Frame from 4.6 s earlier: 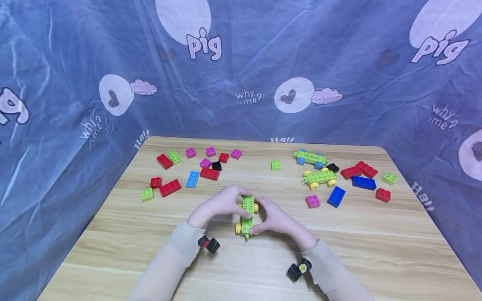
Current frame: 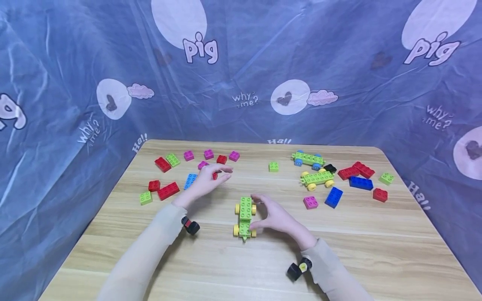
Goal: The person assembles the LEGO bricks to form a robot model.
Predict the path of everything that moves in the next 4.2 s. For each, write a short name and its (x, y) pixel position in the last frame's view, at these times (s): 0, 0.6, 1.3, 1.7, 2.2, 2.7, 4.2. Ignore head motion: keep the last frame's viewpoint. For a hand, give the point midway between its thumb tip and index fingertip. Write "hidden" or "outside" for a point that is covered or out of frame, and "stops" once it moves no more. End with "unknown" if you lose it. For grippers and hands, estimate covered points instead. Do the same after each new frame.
left hand: (235, 173) (225, 161) (224, 154) (226, 156) stops

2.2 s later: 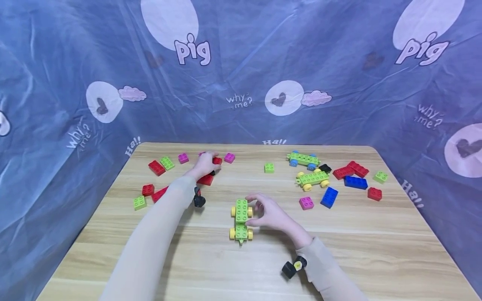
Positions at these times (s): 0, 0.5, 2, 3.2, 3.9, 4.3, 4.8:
small red square LEGO brick: (217, 161) (218, 161) (218, 157) (230, 164) (239, 178) (241, 188) (241, 196)
left hand: (224, 160) (224, 160) (225, 158) (238, 165) (248, 180) (251, 191) (250, 200)

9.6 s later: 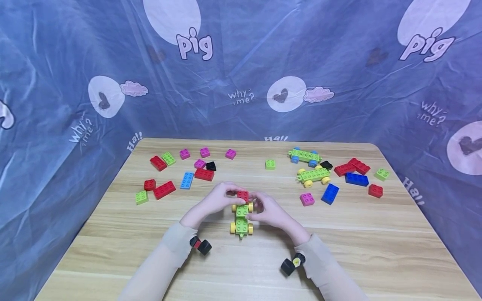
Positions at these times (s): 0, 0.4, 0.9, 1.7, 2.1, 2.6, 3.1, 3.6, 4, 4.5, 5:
green LEGO car with yellow wheels and a green brick on top: (242, 217) (242, 216) (242, 216) (242, 216) (242, 216) (242, 216) (242, 216) (241, 216) (235, 214) (221, 210) (208, 203)
small red square LEGO brick: (242, 196) (242, 195) (242, 196) (242, 195) (243, 195) (243, 197) (242, 197) (242, 196) (236, 196) (222, 191) (209, 186)
left hand: (250, 197) (250, 197) (249, 198) (249, 198) (249, 198) (247, 201) (244, 207) (244, 207) (238, 206) (223, 200) (209, 193)
right hand: (251, 209) (251, 209) (251, 209) (251, 209) (251, 209) (251, 207) (250, 206) (250, 207) (244, 205) (229, 200) (216, 194)

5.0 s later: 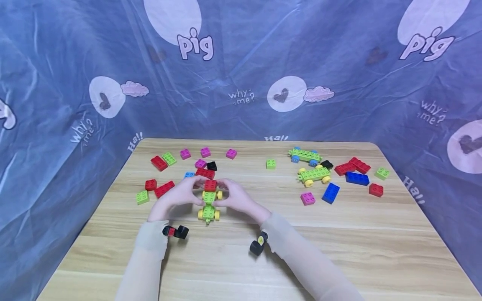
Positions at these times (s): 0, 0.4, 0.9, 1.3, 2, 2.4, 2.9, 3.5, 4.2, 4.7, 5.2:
right hand: (217, 193) (213, 191) (211, 189) (213, 188) (250, 187) (279, 182) (312, 176) (323, 174) (319, 174) stops

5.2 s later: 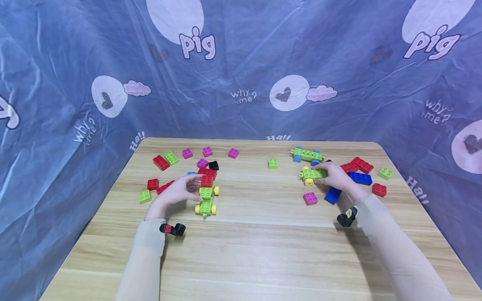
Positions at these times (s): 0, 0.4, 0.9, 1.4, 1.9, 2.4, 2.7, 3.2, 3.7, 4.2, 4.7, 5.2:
green LEGO car base with yellow wheels: (316, 173) (316, 173) (314, 169) (303, 168) (286, 173) (274, 183) (274, 188) (272, 196) (273, 197) (272, 198) stops
left hand: (206, 188) (206, 188) (207, 184) (213, 172) (241, 179) (259, 176) (266, 181) (267, 192) (267, 197) (266, 196) (267, 198) (267, 202)
right hand: (319, 175) (320, 175) (320, 171) (308, 170) (291, 176) (278, 187) (278, 192) (275, 199) stops

